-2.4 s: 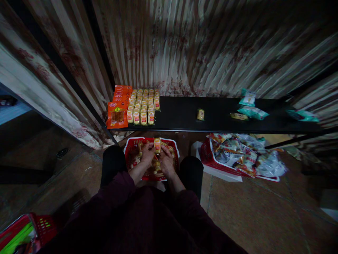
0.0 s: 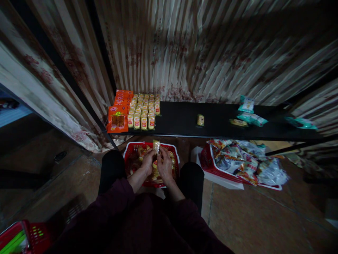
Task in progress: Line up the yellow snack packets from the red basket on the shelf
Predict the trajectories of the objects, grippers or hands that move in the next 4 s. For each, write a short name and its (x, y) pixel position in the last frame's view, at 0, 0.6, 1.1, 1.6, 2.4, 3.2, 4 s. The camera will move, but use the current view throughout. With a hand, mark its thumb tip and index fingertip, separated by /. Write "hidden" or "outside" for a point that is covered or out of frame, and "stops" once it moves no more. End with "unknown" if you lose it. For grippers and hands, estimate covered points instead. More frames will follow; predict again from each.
yellow snack packet with red label: (156, 147) (161, 145) (162, 134) (164, 119) (159, 112) stops
left hand: (156, 151)/(156, 150) (158, 155)/(159, 147) (159, 147)/(163, 139) (163, 129)/(165, 124) (163, 120)/(162, 117) (171, 112)/(170, 110) unknown
right hand: (159, 154)/(157, 147) (162, 149)/(162, 145) (163, 139)/(163, 135) (165, 123)/(164, 121) (162, 120)/(160, 116) (162, 119)/(161, 112) (165, 122)/(163, 117)

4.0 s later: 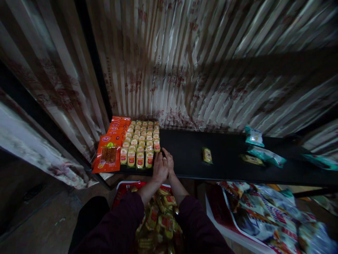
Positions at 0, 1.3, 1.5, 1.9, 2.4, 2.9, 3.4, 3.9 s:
yellow snack packet with red label: hidden (144, 194) (144, 194) (146, 197) (144, 199) (145, 200) (147, 200) (148, 202)
right hand: (164, 157)/(162, 149) (148, 204)/(144, 194) (148, 206)/(145, 194) unknown

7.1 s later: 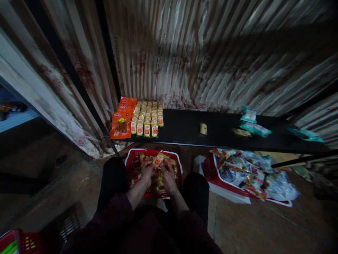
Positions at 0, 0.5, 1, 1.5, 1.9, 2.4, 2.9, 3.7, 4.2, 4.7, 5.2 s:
left hand: (157, 164)/(153, 164) (158, 167)/(155, 163) (159, 166)/(156, 164) (159, 165)/(157, 164) (160, 164)/(157, 163) (159, 165)/(157, 163) (160, 164)/(158, 162) (159, 165)/(158, 162) (159, 165)/(159, 162) stops

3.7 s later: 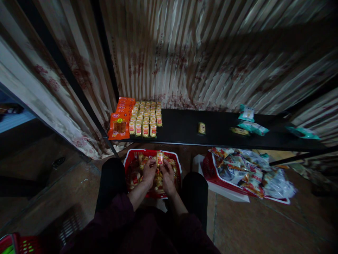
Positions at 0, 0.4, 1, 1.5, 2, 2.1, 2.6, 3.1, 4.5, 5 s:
yellow snack packet with red label: (160, 158) (160, 159) (160, 159) (161, 158) (161, 157) (161, 158) (164, 149) (166, 139) (161, 125) (160, 125)
left hand: (158, 165)/(157, 162) (158, 165)/(157, 162) (158, 165)/(158, 162) (159, 165)/(159, 161) (159, 164)/(159, 161) (159, 164)/(160, 160) (160, 158)/(161, 152) (161, 149)/(162, 143) (164, 132)/(165, 128) (164, 132)/(164, 128)

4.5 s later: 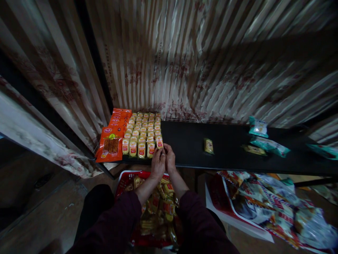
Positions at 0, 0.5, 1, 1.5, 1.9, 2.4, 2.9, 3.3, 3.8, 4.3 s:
yellow snack packet with red label: hidden hidden hidden hidden hidden (140, 192) (141, 195) (148, 194) (150, 201) (148, 195)
left hand: (163, 154)/(164, 148) (163, 153)/(163, 147) (164, 152)/(163, 145) (164, 156)/(164, 151) (160, 183)/(163, 174) (137, 204)/(138, 192) (140, 206)/(141, 193) (146, 211)/(145, 192) (143, 210)/(146, 191) (145, 203)/(139, 185)

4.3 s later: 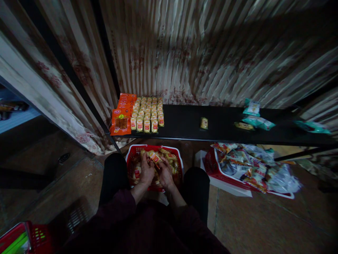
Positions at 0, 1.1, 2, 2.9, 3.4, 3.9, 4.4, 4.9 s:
yellow snack packet with red label: (154, 157) (155, 152) (153, 152) (155, 154) (158, 155) (160, 150) (164, 135) (165, 124)
left hand: (152, 162)/(147, 151) (154, 159)/(153, 151) (155, 156)/(153, 154) (154, 158)/(153, 155) (155, 158)/(156, 154) (159, 160)/(159, 152) (162, 143)/(163, 137) (165, 132)/(164, 126)
right hand: (159, 161)/(160, 158) (162, 159)/(160, 157) (160, 162)/(158, 157) (161, 162)/(158, 157) (158, 159)/(159, 155) (163, 156)/(162, 151) (165, 141)/(165, 139) (166, 130)/(166, 129)

